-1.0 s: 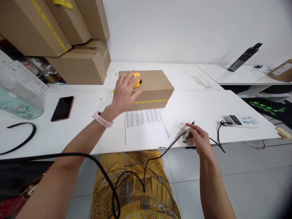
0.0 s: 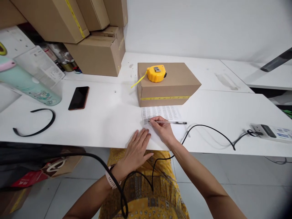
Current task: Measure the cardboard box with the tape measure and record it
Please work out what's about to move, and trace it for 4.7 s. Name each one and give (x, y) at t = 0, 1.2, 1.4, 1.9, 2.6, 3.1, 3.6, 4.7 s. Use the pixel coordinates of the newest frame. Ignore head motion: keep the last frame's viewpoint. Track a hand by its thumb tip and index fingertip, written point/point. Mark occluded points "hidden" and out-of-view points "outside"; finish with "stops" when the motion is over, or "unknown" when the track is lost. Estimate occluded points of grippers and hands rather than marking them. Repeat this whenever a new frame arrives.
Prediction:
left hand: (154, 151)/(152, 135) (147, 143)/(150, 135) stops
right hand: (150, 119)/(151, 120) (147, 123)/(150, 126) stops

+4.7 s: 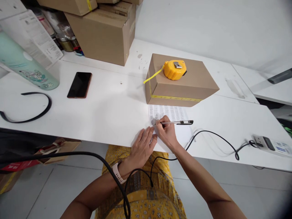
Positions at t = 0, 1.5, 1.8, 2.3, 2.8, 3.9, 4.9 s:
yellow tape measure: (175, 69) (175, 69) (175, 69) (175, 69) (176, 69) (140, 57) (143, 60)
clear pen with black cap: (174, 123) (175, 123) (175, 123) (201, 121) (218, 122) (230, 133) (230, 133)
left hand: (153, 144)/(155, 135) (152, 143)/(155, 135) (152, 144)/(155, 135) (153, 151)/(155, 136) (180, 82)/(180, 62) (153, 41)/(147, 53) (154, 47)/(148, 57)
right hand: (157, 122)/(160, 125) (158, 122)/(162, 125) (159, 121)/(162, 125) (204, 119)/(201, 116) (218, 115)/(215, 107) (222, 65)/(220, 71) (206, 70)/(212, 76)

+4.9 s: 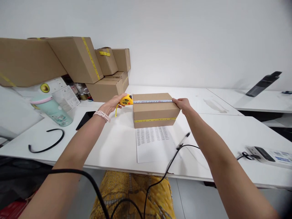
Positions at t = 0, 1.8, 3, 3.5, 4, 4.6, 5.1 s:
yellow tape measure: (126, 100) (163, 121) (151, 146) (154, 146) (154, 145) (150, 168) (151, 168)
cardboard box with yellow tape stripe: (155, 110) (155, 110) (156, 108) (156, 107) (156, 108) (154, 120) (155, 114)
left hand: (129, 95)/(128, 99) (168, 118)/(163, 117) (156, 149)/(154, 136) (159, 147)/(157, 137) (158, 148)/(157, 137) (154, 180)/(154, 156) (153, 183)/(154, 158)
right hand: (171, 100)/(177, 103) (168, 81)/(164, 85) (171, 94)/(169, 96) (168, 95)/(159, 91) (168, 95)/(158, 91) (157, 123)/(159, 106) (181, 106)/(173, 104)

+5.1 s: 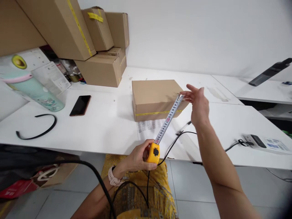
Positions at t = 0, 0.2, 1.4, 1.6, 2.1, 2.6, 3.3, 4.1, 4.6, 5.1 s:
yellow tape measure: (154, 154) (154, 154) (126, 132) (127, 132) (124, 132) stops
clear pen with black cap: (184, 127) (184, 127) (191, 122) (219, 131) (162, 125) stops
left hand: (157, 168)/(157, 145) (157, 169)/(157, 146) (126, 136)/(125, 122) (129, 136)/(128, 124) (150, 157)/(148, 142) (152, 157)/(150, 141) stops
right hand: (193, 90)/(181, 88) (189, 90)/(183, 93) (196, 123)/(195, 127) (189, 128)/(189, 129) (146, 125)/(150, 127) (146, 128)/(150, 131) (146, 128)/(151, 131) stops

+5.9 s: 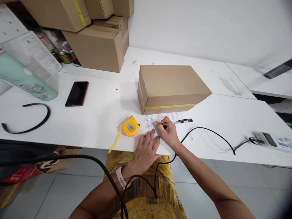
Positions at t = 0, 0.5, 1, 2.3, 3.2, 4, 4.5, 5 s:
yellow tape measure: (130, 127) (130, 127) (130, 127) (160, 129) (125, 77) (128, 79) (189, 120) (201, 125)
clear pen with black cap: (174, 122) (175, 122) (175, 122) (197, 125) stops
left hand: (160, 154)/(158, 136) (160, 154)/(158, 136) (160, 154)/(158, 136) (173, 140)/(164, 114) (137, 67)/(137, 73) (145, 77)/(142, 79) (227, 114)/(202, 120) (236, 111)/(208, 118)
right hand: (158, 123)/(162, 126) (158, 123)/(163, 126) (158, 123)/(162, 126) (199, 117)/(194, 125) (193, 75)/(190, 81) (203, 62)/(205, 70) (169, 59)/(174, 64) (190, 73)/(180, 77)

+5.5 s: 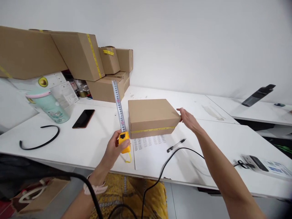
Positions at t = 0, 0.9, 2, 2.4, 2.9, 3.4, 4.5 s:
yellow tape measure: (124, 142) (147, 150) (144, 162) (140, 169) (139, 170) (140, 169) (140, 189)
clear pen with black cap: (176, 145) (176, 145) (176, 145) (176, 145) (176, 145) (176, 145) (185, 152)
cardboard box with yellow tape stripe: (153, 118) (154, 109) (154, 111) (152, 124) (152, 124) (146, 111) (146, 111)
left hand: (130, 141)/(126, 134) (155, 147)/(150, 143) (150, 170)/(149, 154) (143, 181)/(146, 164) (142, 185)/(146, 166) (142, 182)/(144, 167) (147, 214)/(143, 159)
right hand: (181, 107)/(176, 111) (172, 96)/(169, 97) (162, 104)/(165, 96) (161, 121)/(166, 113) (162, 136)/(165, 133) (176, 125)/(171, 122) (179, 146)/(184, 147)

